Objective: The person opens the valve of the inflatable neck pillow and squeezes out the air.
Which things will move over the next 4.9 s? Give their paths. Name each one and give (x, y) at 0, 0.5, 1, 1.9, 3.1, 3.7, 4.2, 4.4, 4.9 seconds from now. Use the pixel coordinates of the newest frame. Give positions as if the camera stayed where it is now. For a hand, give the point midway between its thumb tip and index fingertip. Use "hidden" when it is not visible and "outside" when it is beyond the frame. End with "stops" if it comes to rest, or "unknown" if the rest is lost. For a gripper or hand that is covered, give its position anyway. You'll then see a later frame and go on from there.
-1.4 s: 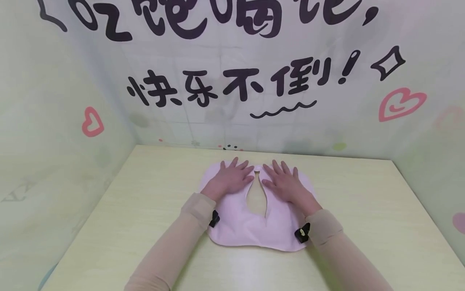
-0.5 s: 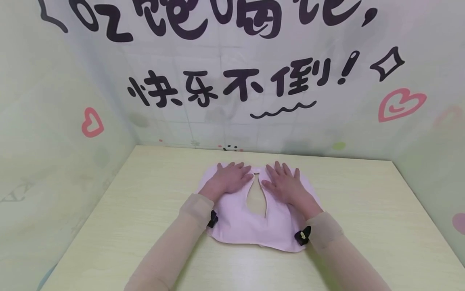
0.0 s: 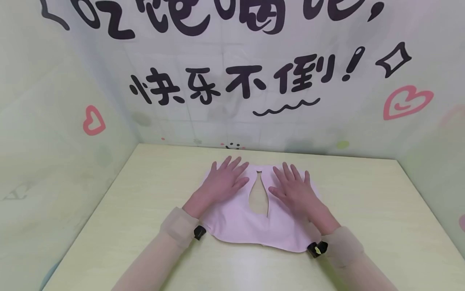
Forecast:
left hand: (241, 170) (238, 176) (238, 174) (241, 186) (243, 193) unknown
right hand: (266, 177) (267, 180) (267, 179) (267, 185) (264, 194) unknown

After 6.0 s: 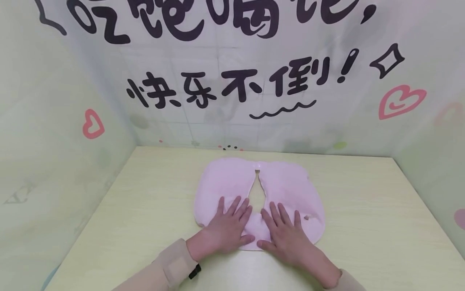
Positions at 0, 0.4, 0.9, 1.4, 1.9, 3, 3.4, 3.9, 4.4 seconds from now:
left hand: (247, 219) (246, 176) (247, 173) (249, 175) (246, 171) (234, 174) (230, 170) (234, 177) (234, 183)
right hand: (254, 221) (264, 174) (255, 172) unknown

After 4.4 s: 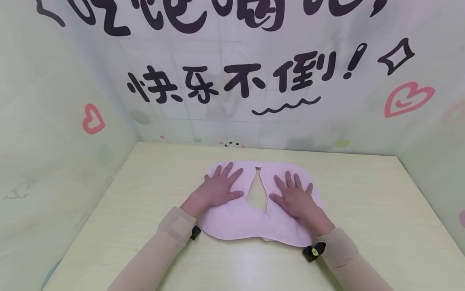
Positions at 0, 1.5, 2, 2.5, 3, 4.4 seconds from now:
left hand: (236, 180) (242, 206) (243, 207) (251, 219) (249, 222) (250, 171)
right hand: (267, 185) (265, 198) (264, 198) (255, 213) (256, 215) (259, 170)

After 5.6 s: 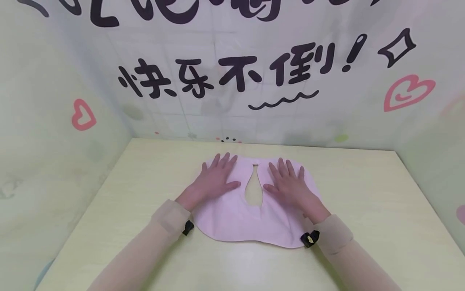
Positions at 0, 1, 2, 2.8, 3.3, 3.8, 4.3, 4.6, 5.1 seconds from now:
left hand: (231, 167) (230, 174) (231, 205) (245, 222) (245, 229) (253, 232) (254, 247) (252, 225) (209, 155)
right hand: (262, 174) (268, 174) (270, 192) (260, 207) (263, 212) (257, 223) unknown

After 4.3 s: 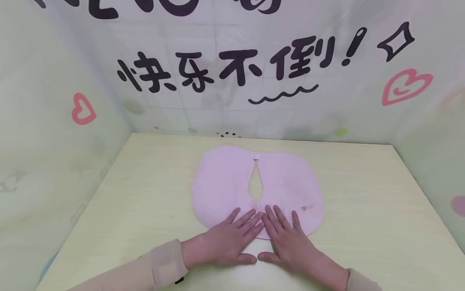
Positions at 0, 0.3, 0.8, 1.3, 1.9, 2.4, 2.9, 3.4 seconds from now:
pink inflatable neck pillow: (256, 193) (256, 194) (257, 194) (257, 194) (257, 189) (256, 182) (256, 183) hidden
left hand: (255, 240) (253, 219) (209, 150) (199, 154) (200, 156) (198, 153) (192, 169) unknown

